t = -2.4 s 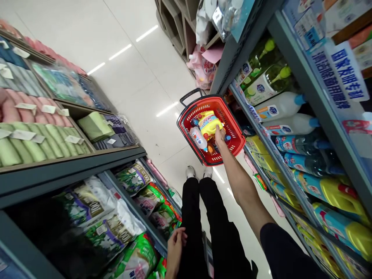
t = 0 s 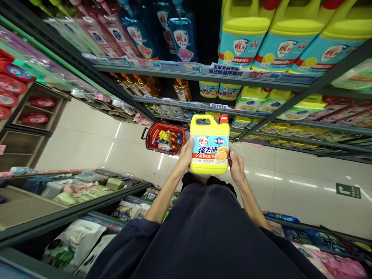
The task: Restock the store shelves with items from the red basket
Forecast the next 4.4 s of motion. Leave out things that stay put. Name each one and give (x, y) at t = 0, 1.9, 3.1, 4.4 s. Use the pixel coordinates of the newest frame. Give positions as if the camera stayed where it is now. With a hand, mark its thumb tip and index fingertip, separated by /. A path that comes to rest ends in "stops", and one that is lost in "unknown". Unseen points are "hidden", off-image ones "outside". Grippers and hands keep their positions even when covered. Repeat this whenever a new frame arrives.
yellow detergent jug with orange-fruit label: (209, 145) (211, 157) (212, 120) (225, 96)
right hand: (231, 151)/(222, 144) (224, 162)/(220, 155) (216, 125)/(225, 122) (227, 104)/(234, 95)

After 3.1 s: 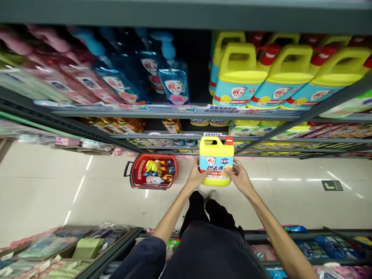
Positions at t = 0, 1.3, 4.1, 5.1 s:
yellow detergent jug with orange-fruit label: (216, 161) (218, 125) (222, 119) (222, 119)
left hand: (215, 169)/(205, 158) (217, 134)/(209, 123) unknown
right hand: (223, 169)/(228, 158) (223, 134)/(228, 125) (222, 140)/(227, 132) (207, 139)/(206, 137)

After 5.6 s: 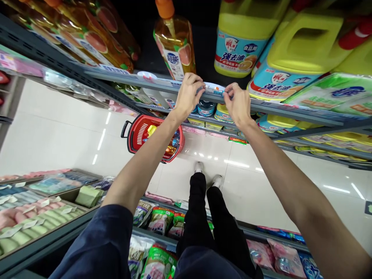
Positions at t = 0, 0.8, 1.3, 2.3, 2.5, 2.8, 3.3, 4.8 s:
left hand: (209, 89)/(208, 89) (211, 88)/(207, 90) (212, 88)/(208, 91) (202, 103)/(203, 96) (181, 148)/(184, 145) unknown
right hand: (223, 92)/(223, 92) (223, 88)/(224, 91) (227, 88)/(227, 93) (226, 109)/(226, 103) (220, 166)/(218, 162) (224, 212)/(224, 213) (203, 195)/(205, 198) (181, 179)/(183, 180)

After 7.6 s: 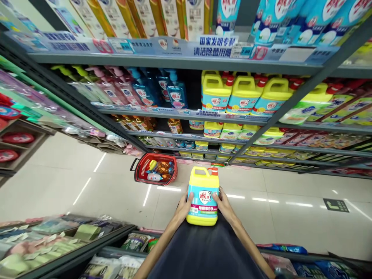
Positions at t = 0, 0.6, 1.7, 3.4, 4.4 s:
yellow detergent jug with magenta-striped label: (203, 196) (196, 167) (175, 175) (174, 199) (221, 213)
left hand: (193, 192)/(197, 190) (182, 160)/(191, 163) (158, 172)/(170, 173) unknown
right hand: (213, 192)/(211, 186) (207, 164)/(205, 157) (180, 171)/(184, 170) (184, 201)/(185, 195) (239, 211)/(227, 203)

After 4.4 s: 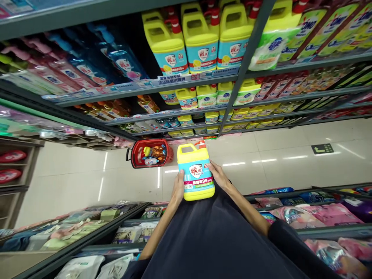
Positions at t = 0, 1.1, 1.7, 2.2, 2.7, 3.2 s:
yellow detergent jug with magenta-striped label: (195, 170) (193, 167) (195, 157) (199, 141) (203, 144) (202, 146)
left hand: (182, 169)/(190, 169) (182, 161)/(192, 164) (185, 154)/(191, 156) (193, 139)/(197, 140) (198, 141)/(200, 141) unknown
right hand: (207, 164)/(200, 161) (205, 161)/(201, 159) (202, 150)/(200, 151) (203, 138)/(203, 138) (207, 143)/(206, 141) (205, 144)/(203, 141)

